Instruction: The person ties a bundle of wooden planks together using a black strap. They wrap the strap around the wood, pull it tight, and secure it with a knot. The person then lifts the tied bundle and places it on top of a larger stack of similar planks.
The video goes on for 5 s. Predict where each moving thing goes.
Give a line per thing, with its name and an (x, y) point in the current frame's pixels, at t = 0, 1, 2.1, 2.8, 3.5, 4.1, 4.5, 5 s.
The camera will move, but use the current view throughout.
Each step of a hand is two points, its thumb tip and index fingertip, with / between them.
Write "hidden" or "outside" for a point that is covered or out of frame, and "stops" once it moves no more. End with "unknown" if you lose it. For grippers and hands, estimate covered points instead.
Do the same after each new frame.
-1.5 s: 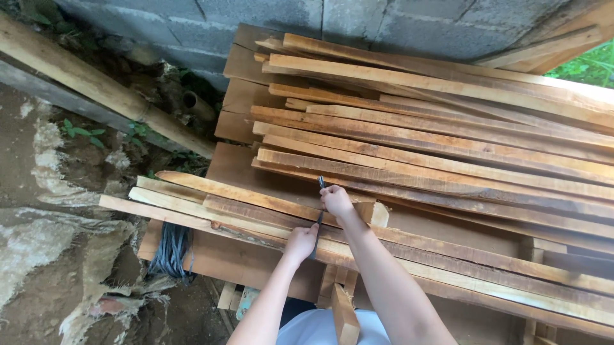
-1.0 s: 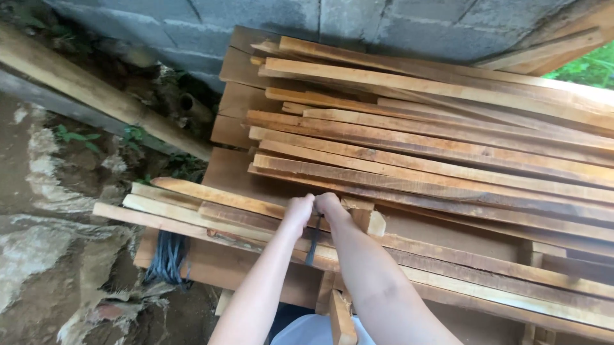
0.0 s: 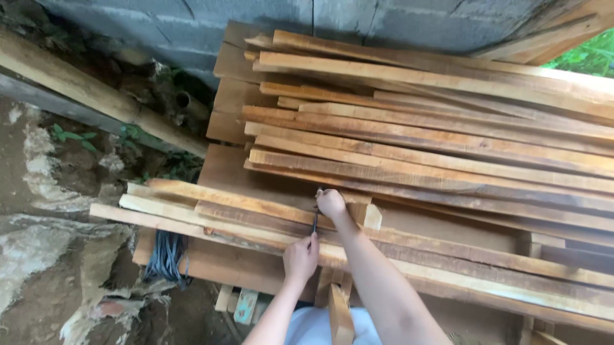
left hand: (315, 234)/(314, 251) (315, 234)/(312, 252) (312, 176)/(312, 176) (306, 198)/(305, 198) (308, 202)/(317, 196) (309, 205)/(307, 199) (316, 208)/(320, 205) (318, 207)/(318, 207)
right hand: (319, 190)/(319, 196) (318, 208)/(315, 206) (319, 204)/(316, 205) (320, 200)/(316, 204) stops

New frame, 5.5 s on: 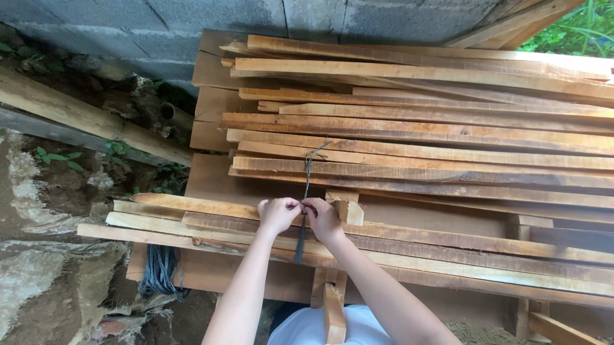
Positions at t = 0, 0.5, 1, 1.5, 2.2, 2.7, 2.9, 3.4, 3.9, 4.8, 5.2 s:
black strap: (303, 222) (303, 220) (302, 224) (302, 222) (301, 222) (303, 230) (305, 220) (299, 241) (290, 224) stops
left hand: (300, 208)/(300, 207) (299, 207)/(299, 206) (299, 205)/(300, 209) (294, 197)/(298, 202) (284, 181)/(285, 182) (307, 206)/(303, 206) (311, 205)/(303, 206) (297, 211)/(297, 203) (298, 241)/(290, 219) (186, 279)/(187, 272) (146, 277)/(150, 271)
right hand: (306, 209)/(303, 204) (309, 211)/(307, 214) (307, 210)/(309, 211) (311, 228)/(314, 228) (302, 201)/(301, 204) (304, 195)/(301, 198) (304, 192)/(300, 194) (299, 197)/(300, 181) (304, 264)/(307, 214) (213, 285)/(222, 264) (166, 264)/(179, 258)

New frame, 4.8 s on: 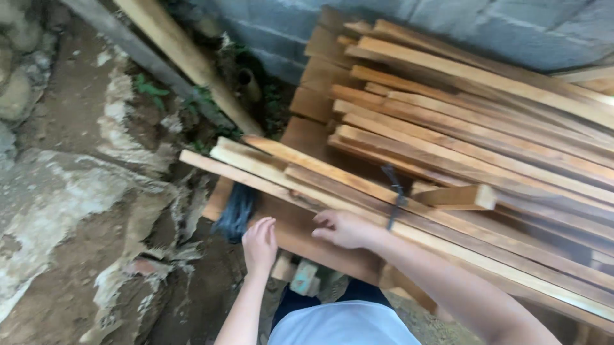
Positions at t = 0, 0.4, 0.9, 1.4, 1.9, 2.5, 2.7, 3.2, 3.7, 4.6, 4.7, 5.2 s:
black strap: hidden (239, 212) (243, 213) (298, 205) (459, 232) (562, 244) (555, 258) (538, 238) (520, 254) (546, 250) (541, 248) (512, 259)
left hand: (274, 226)/(276, 220) (232, 217)/(235, 213) (238, 216)/(241, 212) (268, 204)/(265, 207) (437, 228)/(434, 224) (512, 285)/(523, 238) (501, 280)/(522, 240) (498, 283)/(522, 245) (498, 284)/(523, 245) (504, 286)/(524, 243) (504, 285)/(525, 244) (501, 280)/(534, 254)
right hand: (314, 233)/(317, 219) (244, 212)/(253, 211) (247, 222)/(250, 218) (303, 214)/(303, 214) (464, 253)/(448, 242) (563, 261)/(560, 253) (554, 262)/(554, 250) (536, 239)/(535, 234) (520, 234)/(511, 240) (549, 237)/(532, 246) (542, 236)/(526, 244) (510, 231)/(501, 238)

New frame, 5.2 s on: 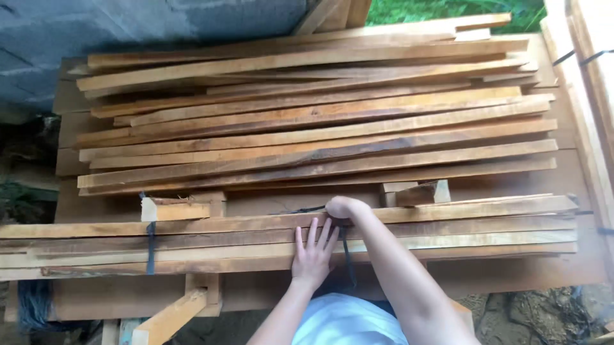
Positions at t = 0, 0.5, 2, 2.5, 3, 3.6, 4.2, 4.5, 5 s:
black strap: (343, 230) (348, 194) (317, 289) hidden hidden hidden hidden hidden (340, 188)
left hand: (331, 259)/(340, 225) (340, 259)/(335, 225) (316, 296)/(310, 306) (316, 201)/(312, 198) (328, 212)/(322, 216) (322, 213)/(319, 216) (328, 210)/(321, 212) (325, 208)/(317, 209) (333, 169)/(337, 169)
right hand: (329, 206)/(333, 212) (347, 198)/(341, 191) (322, 286)/(321, 284) (343, 257)/(337, 256) (330, 268)/(325, 268) (339, 257)/(335, 258) (339, 255)/(333, 253) (340, 258)/(333, 257) (358, 269)/(363, 266)

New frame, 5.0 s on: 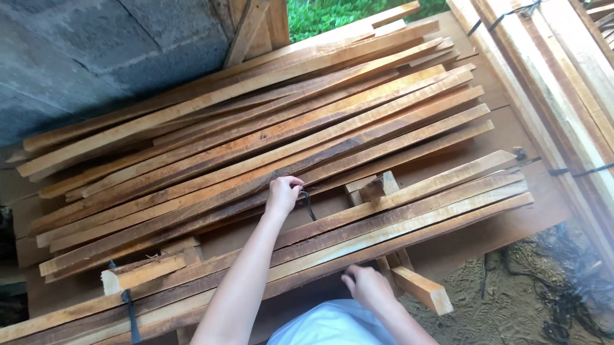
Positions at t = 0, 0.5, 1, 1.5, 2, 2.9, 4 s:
black strap: (309, 205) (326, 245) (322, 238) (323, 237) (312, 206) (326, 237) (314, 219)
left hand: (298, 188)/(302, 187) (308, 216)/(315, 212) (310, 226)/(300, 225) (313, 224)/(318, 225) (314, 221)/(316, 224) (315, 215)/(317, 225) (317, 224)/(320, 231)
right hand: (346, 281)/(352, 276) (310, 220)/(314, 221) (312, 216)/(314, 223) (312, 212)/(316, 220) (333, 263)/(343, 249) (327, 219)/(325, 235) (320, 230)/(322, 230)

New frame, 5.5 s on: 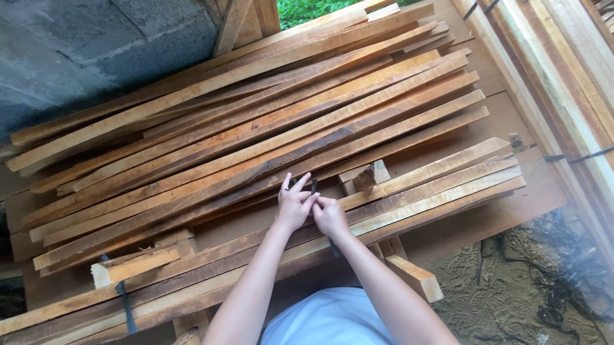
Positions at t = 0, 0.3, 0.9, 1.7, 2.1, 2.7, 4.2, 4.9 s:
black strap: (319, 213) (312, 200) (323, 216) (321, 219) (319, 217) (321, 206) (334, 217) (318, 213)
left hand: (316, 194)/(317, 194) (282, 187)/(271, 183) (316, 199)/(319, 201) (316, 204)/(316, 205) (312, 196)/(315, 198) (315, 206)/(316, 203) stops
right hand: (313, 204)/(307, 207) (312, 199)/(310, 213) (319, 196)/(312, 203) (315, 200)/(312, 201) (318, 197)/(314, 203) (316, 208)/(321, 205) (330, 199)/(328, 200) (320, 194)/(317, 193)

